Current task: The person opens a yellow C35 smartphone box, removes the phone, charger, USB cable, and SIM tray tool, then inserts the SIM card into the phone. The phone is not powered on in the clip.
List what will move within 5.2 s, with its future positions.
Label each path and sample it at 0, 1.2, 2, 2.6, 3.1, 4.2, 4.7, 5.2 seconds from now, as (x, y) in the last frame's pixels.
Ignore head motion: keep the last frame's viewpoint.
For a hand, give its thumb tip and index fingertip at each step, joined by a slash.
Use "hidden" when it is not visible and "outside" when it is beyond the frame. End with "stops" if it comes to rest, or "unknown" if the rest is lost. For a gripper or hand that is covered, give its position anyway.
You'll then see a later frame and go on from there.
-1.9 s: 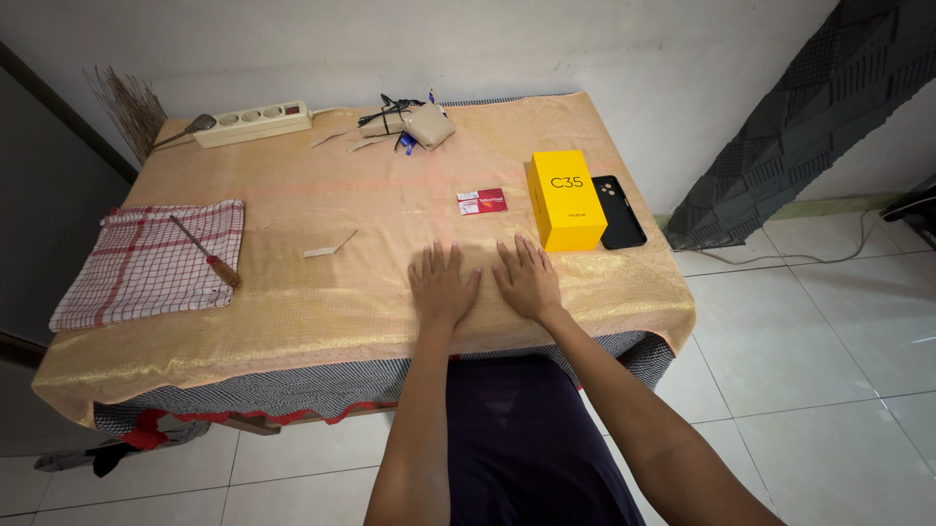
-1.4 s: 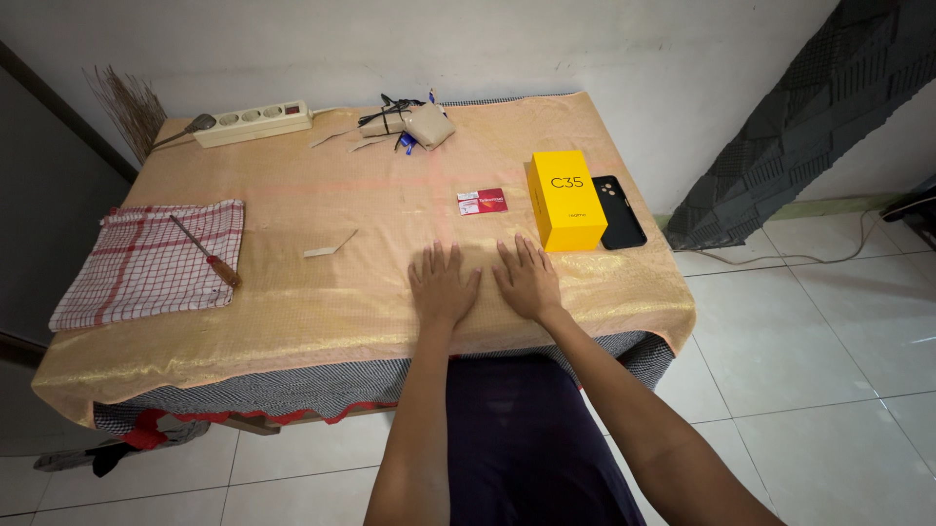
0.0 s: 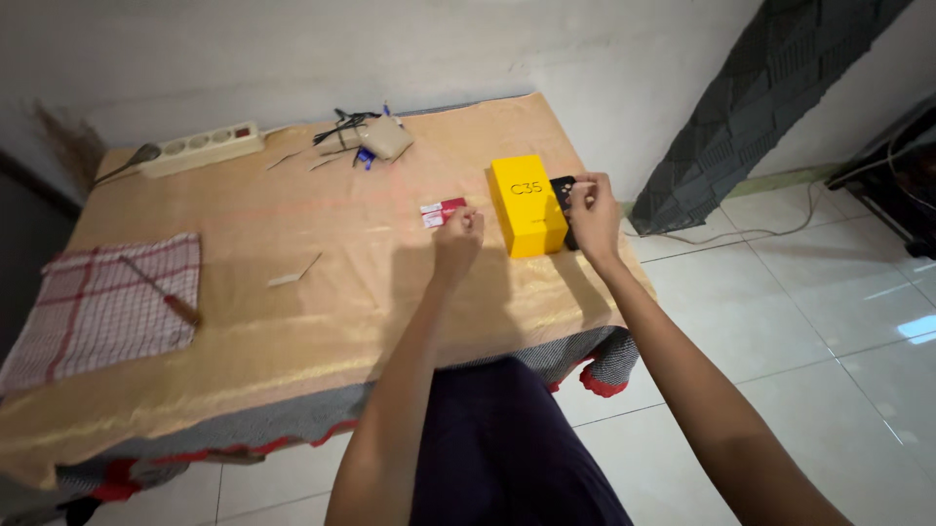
yellow C35 box lid: (526, 205) (524, 208) (487, 181) (442, 207) (438, 226) (451, 220) (458, 222) (459, 223)
left hand: (472, 214)/(469, 209) (495, 194)/(505, 203) (456, 184)/(465, 177) (401, 215)/(423, 206) (393, 229)/(420, 212) (411, 247)/(428, 241) (437, 264)/(443, 255) (436, 262)/(442, 255)
right hand: (575, 186)/(577, 182) (548, 204)/(548, 212) (529, 185)/(511, 181) (486, 219)/(468, 200) (484, 239)/(469, 216) (489, 215)/(475, 219) (501, 184)/(492, 206) (504, 192)/(488, 208)

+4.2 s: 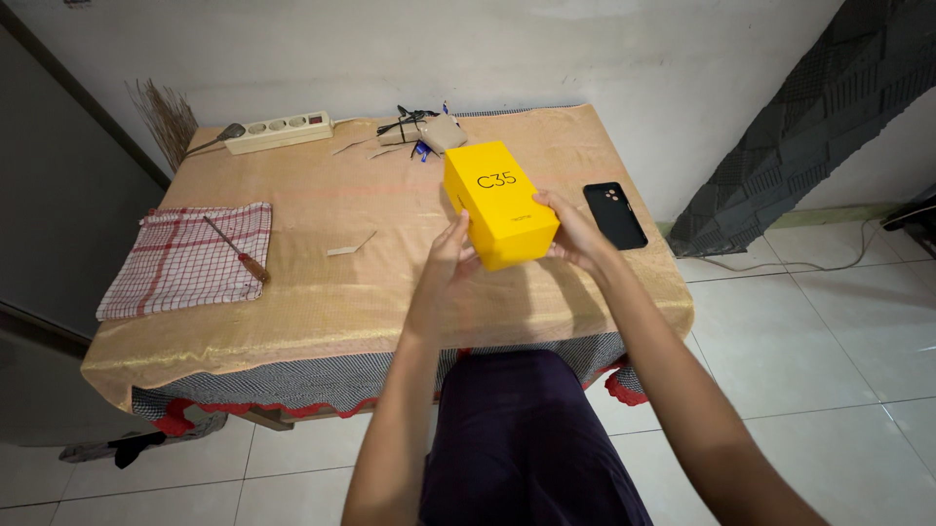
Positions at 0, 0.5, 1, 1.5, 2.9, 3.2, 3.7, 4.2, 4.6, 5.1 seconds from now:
yellow C35 box lid: (499, 202) (504, 204) (505, 205) (491, 207) (473, 184) (473, 183) (476, 185) (480, 185) stops
left hand: (459, 223)/(475, 221) (484, 236)/(488, 231) (483, 234)/(488, 231) (449, 215)/(469, 217) (438, 211)/(463, 177) (436, 206)/(459, 171) (441, 205)/(470, 181) (442, 207)/(471, 190) stops
right hand: (535, 195)/(520, 202) (547, 171)/(537, 193) (550, 178)/(533, 194) (525, 219)/(517, 197) (467, 194)/(468, 136) (468, 189)/(469, 133) (471, 182)/(472, 136) (473, 179)/(475, 136) (472, 174)/(476, 127) (475, 172)/(482, 127)

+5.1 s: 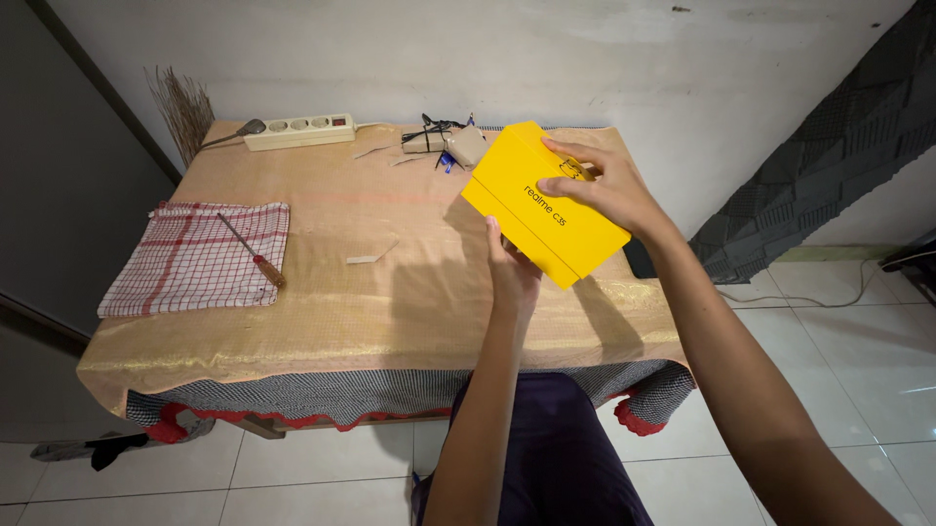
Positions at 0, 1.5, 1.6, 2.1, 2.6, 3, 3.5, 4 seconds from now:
yellow C35 box lid: (553, 197) (572, 181) (578, 176) (609, 178) (603, 207) (592, 223) stops
yellow box base: (518, 238) (524, 237) (526, 237) (526, 252) (518, 262) (515, 269) (519, 270) (523, 274)
flat yellow cardboard insert: hidden hidden (546, 220) (534, 242) (524, 250) (523, 254) (527, 253) (530, 260)
left hand: (487, 222)/(518, 205) (486, 229)/(519, 209) (487, 230)/(519, 212) (486, 238)/(520, 226) (483, 240)/(518, 234) (480, 240)/(513, 239) (484, 244)/(512, 243) (490, 248)/(487, 244)
right hand: (542, 187)/(547, 141) (565, 165)/(573, 133) (573, 157)/(577, 132) (626, 147)/(617, 162) (596, 182)/(619, 176) (572, 210)/(600, 194) (556, 233)/(542, 232) (554, 243)/(548, 232)

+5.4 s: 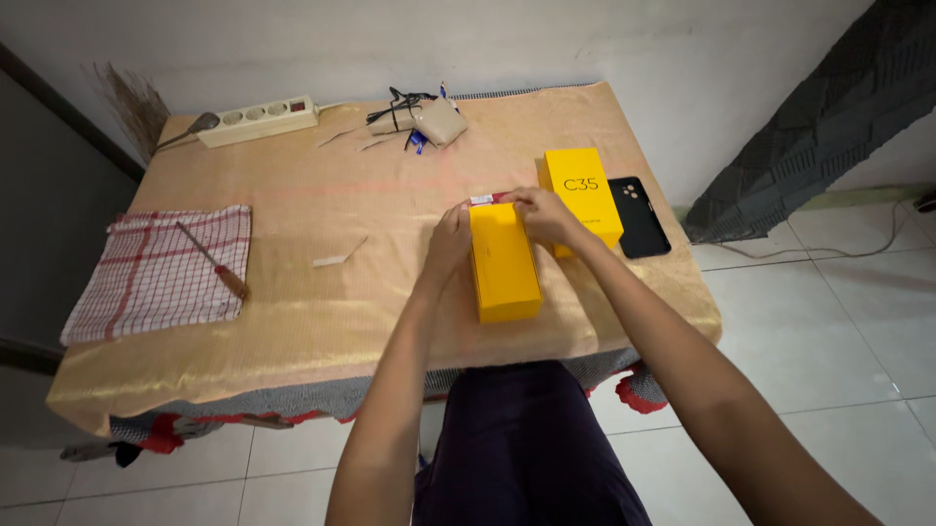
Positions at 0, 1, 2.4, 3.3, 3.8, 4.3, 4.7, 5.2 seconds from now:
flat yellow cardboard insert: (505, 254) (505, 243) (500, 237) (422, 264) (424, 260) (421, 267) stops
smartphone with pale back: hidden hidden (499, 284) (499, 284) (499, 284) (499, 284) (499, 259) (500, 256)
left hand: (463, 205)/(471, 199) (475, 208)/(485, 194) (472, 250)/(469, 227) (397, 273)/(397, 257) (405, 272)/(406, 267) (448, 243)/(453, 243) (480, 238)/(488, 249) (486, 247)/(489, 240)
right hand: (517, 205)/(505, 203) (517, 189)/(507, 179) (529, 256)/(528, 229) (445, 291)/(443, 255) (442, 296)/(445, 260) (507, 238)/(501, 229) (514, 275)/(525, 282) (522, 273)/(522, 253)

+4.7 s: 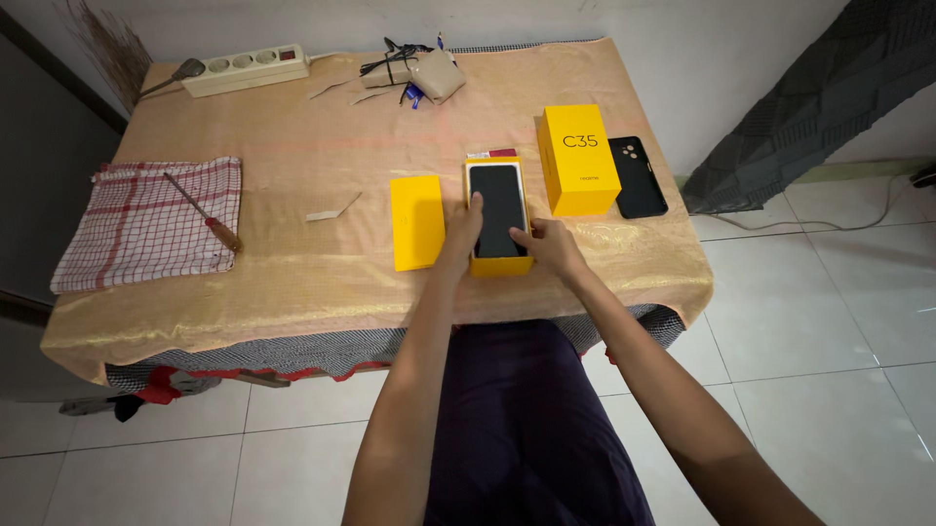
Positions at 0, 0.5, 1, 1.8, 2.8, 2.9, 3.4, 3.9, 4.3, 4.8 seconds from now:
left hand: (478, 195)/(486, 208) (485, 201)/(488, 195) (483, 208)/(480, 196) (486, 211)/(474, 193) (486, 215)/(481, 191) (486, 212)/(480, 192) (476, 202)/(482, 196) (471, 201)/(481, 207) (453, 199)/(468, 217) (457, 200)/(495, 203)
right hand: (512, 231)/(522, 239) (520, 227)/(521, 208) (519, 261)/(522, 250) (518, 259)/(517, 256) (514, 264)/(517, 259) (519, 265)/(517, 257) (520, 253)/(517, 243) (518, 239)/(516, 223) (517, 233)/(518, 221) (512, 212)/(516, 204)

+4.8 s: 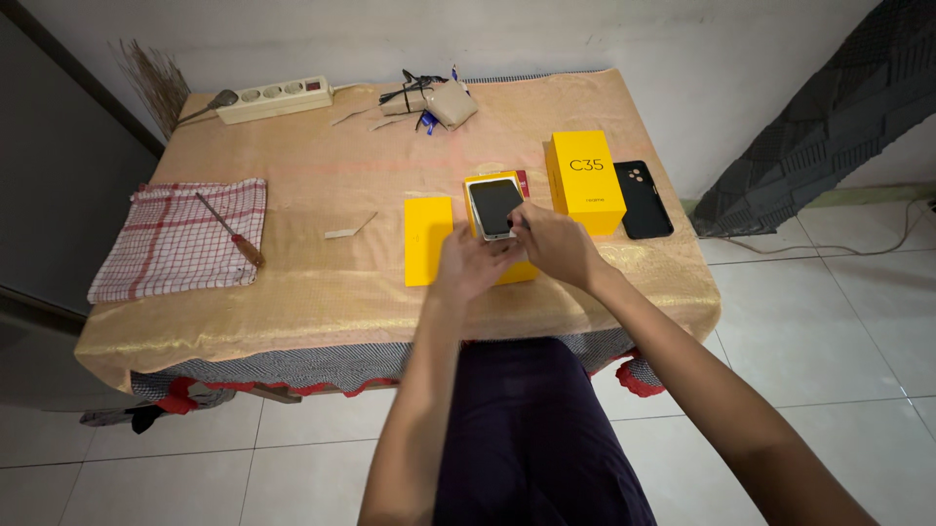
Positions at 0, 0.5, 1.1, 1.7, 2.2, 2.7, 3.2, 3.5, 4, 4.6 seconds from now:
smartphone with pale back: (496, 207) (499, 211) (511, 200) (521, 210) (511, 219) (515, 230) (505, 238) (508, 235) (490, 213) (508, 208)
left hand: (467, 218)/(503, 220) (482, 209)/(502, 202) (478, 199)/(521, 191) (490, 214)/(527, 206) (490, 229)/(496, 207) (464, 228)/(509, 223) (457, 223)/(521, 205) (462, 222)/(513, 208) (477, 192)/(498, 195) (466, 214)/(482, 200)
right hand: (517, 227)/(521, 220) (517, 236)/(521, 227) (538, 223)/(536, 215) (549, 215)/(541, 201) (528, 242)/(533, 228) (547, 244)/(531, 243) (538, 254)/(526, 248) (539, 242)/(542, 240) (520, 251)/(514, 232) (540, 244)/(539, 230)

